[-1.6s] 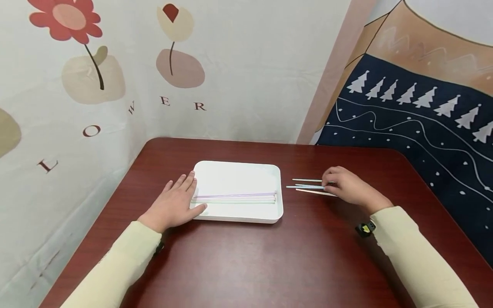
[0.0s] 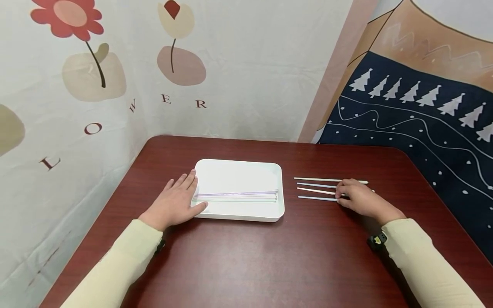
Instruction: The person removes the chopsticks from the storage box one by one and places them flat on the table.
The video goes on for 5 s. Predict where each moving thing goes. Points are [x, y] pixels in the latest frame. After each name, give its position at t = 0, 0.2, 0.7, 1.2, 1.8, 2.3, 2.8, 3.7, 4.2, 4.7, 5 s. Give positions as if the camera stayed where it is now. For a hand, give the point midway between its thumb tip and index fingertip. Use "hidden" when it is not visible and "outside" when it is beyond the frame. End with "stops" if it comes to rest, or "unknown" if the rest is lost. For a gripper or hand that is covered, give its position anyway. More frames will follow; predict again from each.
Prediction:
right hand: [332, 202] [332, 202] [321, 193] [286, 181] [246, 173] [233, 177] [224, 186] [226, 190] [225, 190] [225, 188] [225, 185]

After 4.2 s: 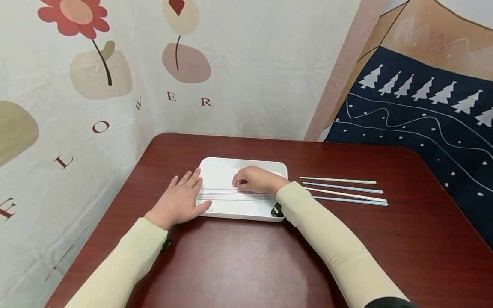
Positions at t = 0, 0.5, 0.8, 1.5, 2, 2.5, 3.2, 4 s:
pink chopstick: [238, 188] [238, 187] [238, 183] [242, 167] [275, 166] [319, 178] [345, 202] [345, 208]
right hand: [230, 189] [230, 187] [230, 183] [235, 169] [269, 168] [310, 179] [335, 202] [334, 207]

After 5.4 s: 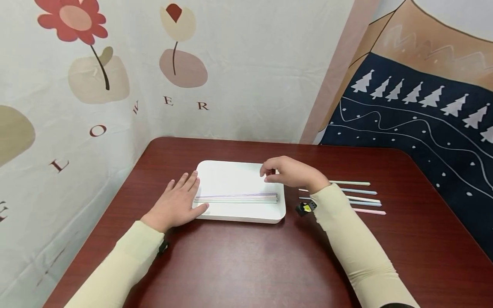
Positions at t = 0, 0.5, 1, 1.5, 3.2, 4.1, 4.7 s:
purple chopstick: [236, 195] [236, 195] [236, 195] [236, 196] [235, 182] [253, 172] [300, 182]
right hand: [256, 179] [232, 184] [229, 192] [229, 196] [228, 183] [247, 173] [293, 184]

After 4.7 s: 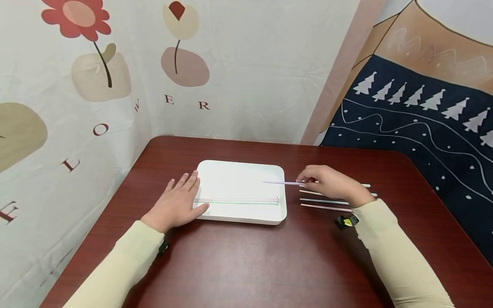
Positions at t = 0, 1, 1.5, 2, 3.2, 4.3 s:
purple chopstick: [302, 184] [337, 208] [344, 214] stops
right hand: [294, 186] [327, 209] [334, 214] [335, 216] [280, 188] [232, 194]

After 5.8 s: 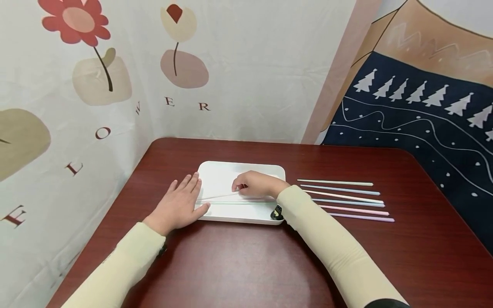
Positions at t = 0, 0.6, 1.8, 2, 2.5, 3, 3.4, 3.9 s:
cream chopstick: [238, 192] [242, 181] [305, 182] [316, 185] [340, 200] [350, 215] [352, 221] [352, 224]
right hand: [231, 192] [236, 181] [299, 182] [309, 186] [332, 200] [342, 215] [343, 219] [343, 221]

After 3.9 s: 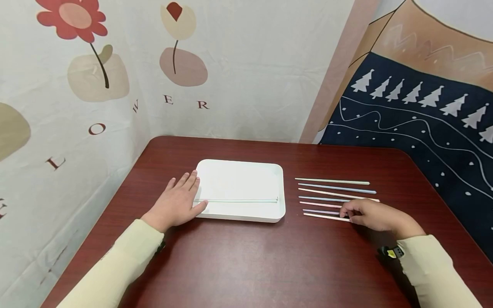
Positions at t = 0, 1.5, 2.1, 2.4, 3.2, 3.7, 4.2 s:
cream chopstick: [349, 220] [340, 213] stops
pale green chopstick: [237, 199] [237, 199] [237, 199] [237, 199] [235, 193] [234, 192] [235, 189]
right hand: [340, 219] [269, 181] [235, 187] [229, 195] [228, 193] [226, 193] [227, 189]

